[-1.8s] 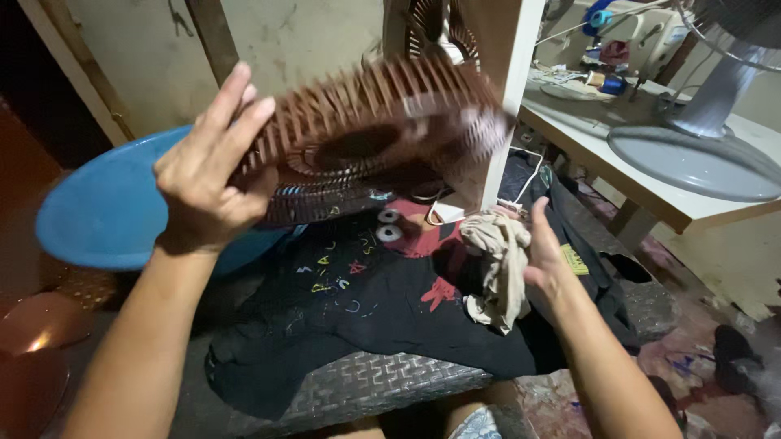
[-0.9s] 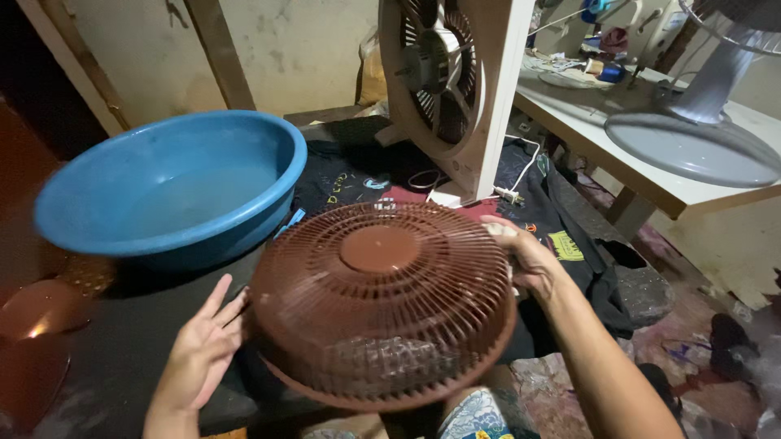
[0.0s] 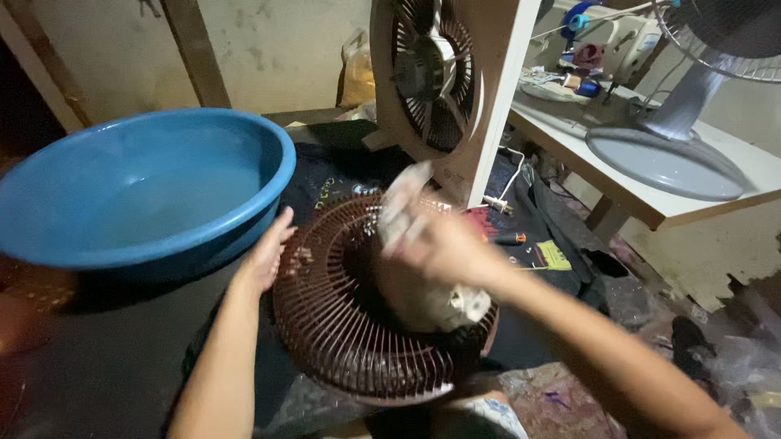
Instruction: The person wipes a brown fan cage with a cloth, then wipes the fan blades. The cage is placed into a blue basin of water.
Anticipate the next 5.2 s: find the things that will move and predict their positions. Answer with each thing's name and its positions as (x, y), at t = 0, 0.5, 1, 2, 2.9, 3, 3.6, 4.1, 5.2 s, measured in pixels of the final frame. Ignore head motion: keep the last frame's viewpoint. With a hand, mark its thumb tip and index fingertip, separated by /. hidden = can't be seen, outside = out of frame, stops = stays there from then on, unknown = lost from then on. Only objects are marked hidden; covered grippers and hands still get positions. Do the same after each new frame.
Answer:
brown round fan cage: (381, 299) (377, 297) (388, 311) (375, 307) (380, 317) (378, 318) (378, 318) (387, 282) (374, 322)
white wiping cloth: (421, 250) (376, 227) (350, 278) (372, 256) (356, 235) (354, 238) (406, 267) (401, 209) (381, 243)
left hand: (287, 212)/(301, 232) (304, 227)/(307, 235) (275, 229)/(285, 226) (308, 246)/(315, 237) (313, 242)/(302, 231) (308, 243)/(310, 233) (311, 243)/(313, 243) (302, 232)/(297, 219) (306, 241)/(297, 258)
right hand: (406, 255)/(406, 244) (353, 208)/(359, 185) (283, 256)/(291, 223) (320, 223)/(332, 200) (323, 196)/(350, 203) (327, 199)/(347, 197) (385, 225)/(391, 200) (419, 172)/(409, 138) (370, 242)/(375, 209)

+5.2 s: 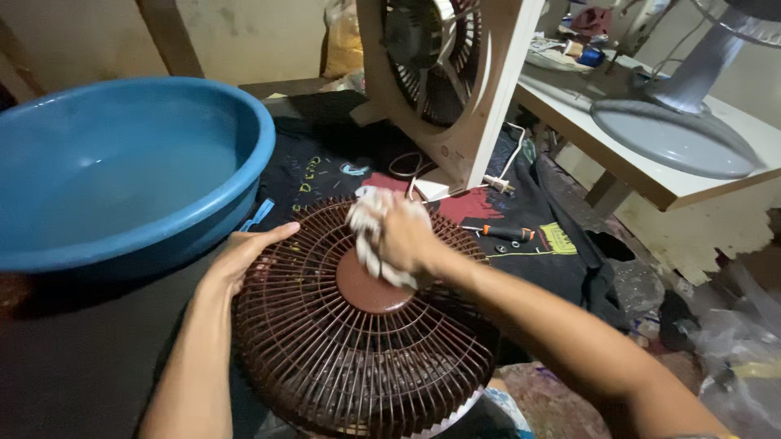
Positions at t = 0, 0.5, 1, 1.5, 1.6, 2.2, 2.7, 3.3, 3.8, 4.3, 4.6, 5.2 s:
brown round fan cage: (369, 315) (365, 316) (370, 317) (367, 319) (370, 316) (372, 314) (374, 311) (375, 314) (378, 313) (365, 291) (367, 293) (350, 295)
white wiping cloth: (376, 232) (368, 208) (376, 203) (352, 210) (351, 204) (352, 197) (354, 188) (387, 235) (422, 174) (345, 194) (351, 197) (353, 242)
left hand: (293, 230)/(283, 247) (292, 228)/(285, 237) (297, 230)/(286, 241) (291, 227)/(290, 234) (293, 228)/(287, 239) (293, 225)/(275, 242) (291, 224)/(281, 235) (292, 225)/(277, 241) (290, 233)/(284, 246) (250, 278)/(261, 277) (221, 258)/(264, 277) (273, 223)/(255, 232)
right hand: (364, 231)/(369, 194) (334, 248)/(362, 206) (358, 180)/(383, 201) (335, 237)/(334, 209) (334, 216)/(336, 190) (356, 208)/(360, 197) (336, 192)/(357, 192) (388, 265)/(390, 237) (418, 174)/(431, 182) (339, 208)/(340, 173) (352, 225)/(347, 192) (344, 288)/(350, 238)

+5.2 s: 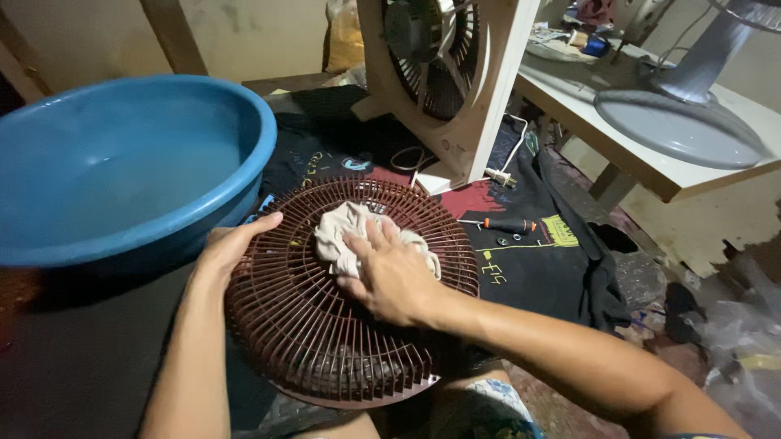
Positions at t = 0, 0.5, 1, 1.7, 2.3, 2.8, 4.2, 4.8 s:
white wiping cloth: (354, 237) (371, 167) (357, 190) (346, 230) (349, 190) (340, 184) (396, 199) (399, 205)
left hand: (276, 218)/(259, 227) (274, 221)/(255, 234) (276, 226)/(265, 239) (277, 225)/(262, 235) (275, 222)/(264, 228) (276, 227)/(267, 232) (220, 297)/(254, 294) (248, 212)/(274, 247)
right hand: (344, 281)/(351, 232) (365, 171)/(384, 178) (342, 206)/(359, 180) (328, 268)/(330, 229) (345, 214)/(347, 184) (328, 190)/(352, 181) (395, 225)/(399, 201) (400, 235)/(401, 203)

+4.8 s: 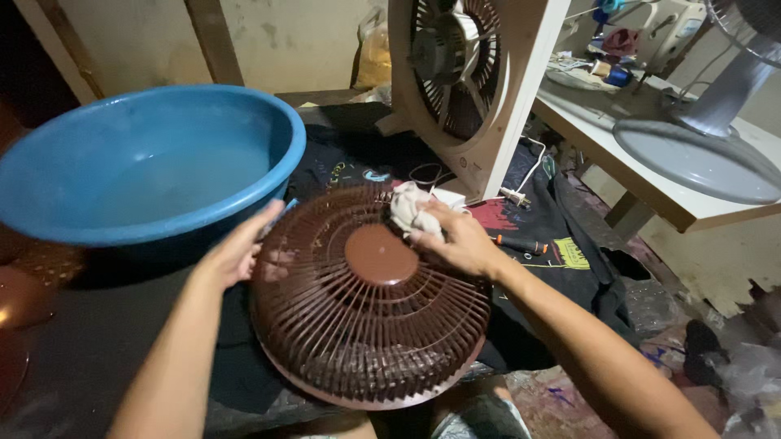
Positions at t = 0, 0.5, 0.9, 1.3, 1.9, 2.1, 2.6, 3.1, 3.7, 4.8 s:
white wiping cloth: (415, 210) (383, 186) (379, 182) (357, 206) (360, 218) (352, 212) (334, 184) (337, 187) (333, 197) (401, 210)
left hand: (273, 208)/(293, 244) (312, 227)/(296, 234) (299, 225)/(293, 231) stops
right hand: (414, 238)/(417, 209) (371, 201)/(389, 181) (371, 184)/(392, 193) (348, 229)/(348, 197) (354, 242)/(358, 226) (331, 243)/(346, 214) (316, 180)/(339, 189) (321, 178)/(336, 180) (322, 191)/(334, 186) (391, 220)/(401, 199)

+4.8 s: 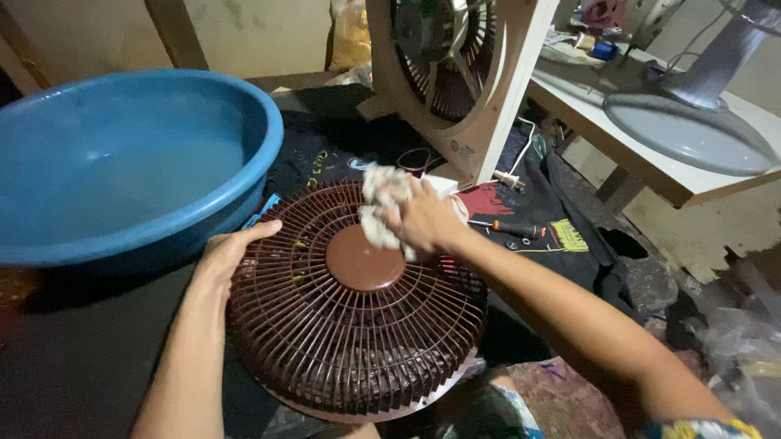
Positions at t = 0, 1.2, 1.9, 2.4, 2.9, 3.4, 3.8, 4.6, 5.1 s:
brown round fan cage: (358, 296) (359, 287) (372, 301) stops
white wiping cloth: (388, 205) (368, 187) (377, 207) (376, 213) (362, 182) (342, 198) (350, 187) (335, 193) (334, 185)
left hand: (276, 227)/(274, 233) (260, 290)/(260, 292) (260, 235)/(264, 255) (296, 233)/(295, 227) (290, 226)/(279, 215) (289, 228)/(290, 227) (290, 227)/(283, 219) (288, 227)/(294, 231) (290, 227)/(280, 223)
right hand: (379, 216)/(387, 192) (359, 196)/(365, 184) (383, 232)/(380, 202) (372, 254)/(359, 213) (349, 192)/(352, 185) (329, 208)/(339, 176) (335, 185)/(347, 187) (312, 181)/(341, 192) (328, 177)/(338, 180)

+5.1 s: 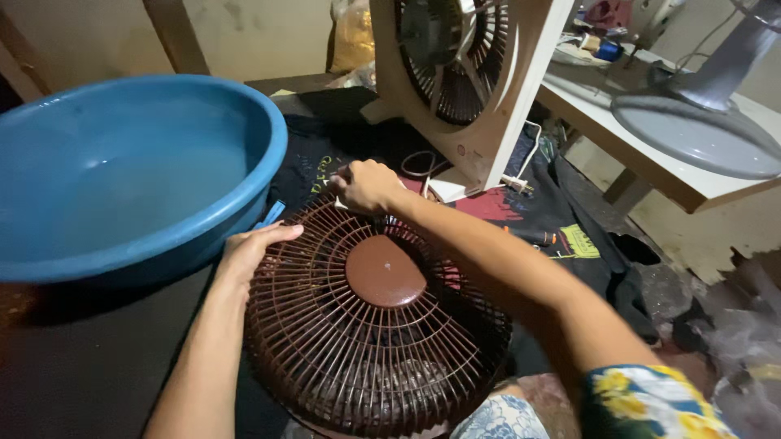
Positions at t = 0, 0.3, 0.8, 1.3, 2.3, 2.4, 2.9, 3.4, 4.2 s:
brown round fan cage: (378, 311) (379, 316) (378, 316) (378, 313) (377, 309) (385, 290) (379, 287) (376, 299) (367, 293)
white wiping cloth: (343, 190) (351, 204) (352, 198) (417, 241) (435, 219) (469, 176) (425, 216) (437, 223) (334, 186)
left hand: (298, 233)/(288, 228) (296, 233)/(296, 231) (296, 232)/(289, 224) (299, 228)/(304, 230) (289, 238)/(285, 233) (283, 246)/(275, 225) (250, 286)/(270, 279) (253, 228)/(255, 241) (293, 234)/(287, 240)
right hand: (336, 182)/(347, 184) (331, 209)/(339, 186) (336, 195)/(350, 198) (390, 273)/(393, 219) (443, 186)/(420, 206) (487, 144)/(460, 174) (419, 232)/(419, 204) (436, 241)/(425, 215) (320, 187)/(332, 162)

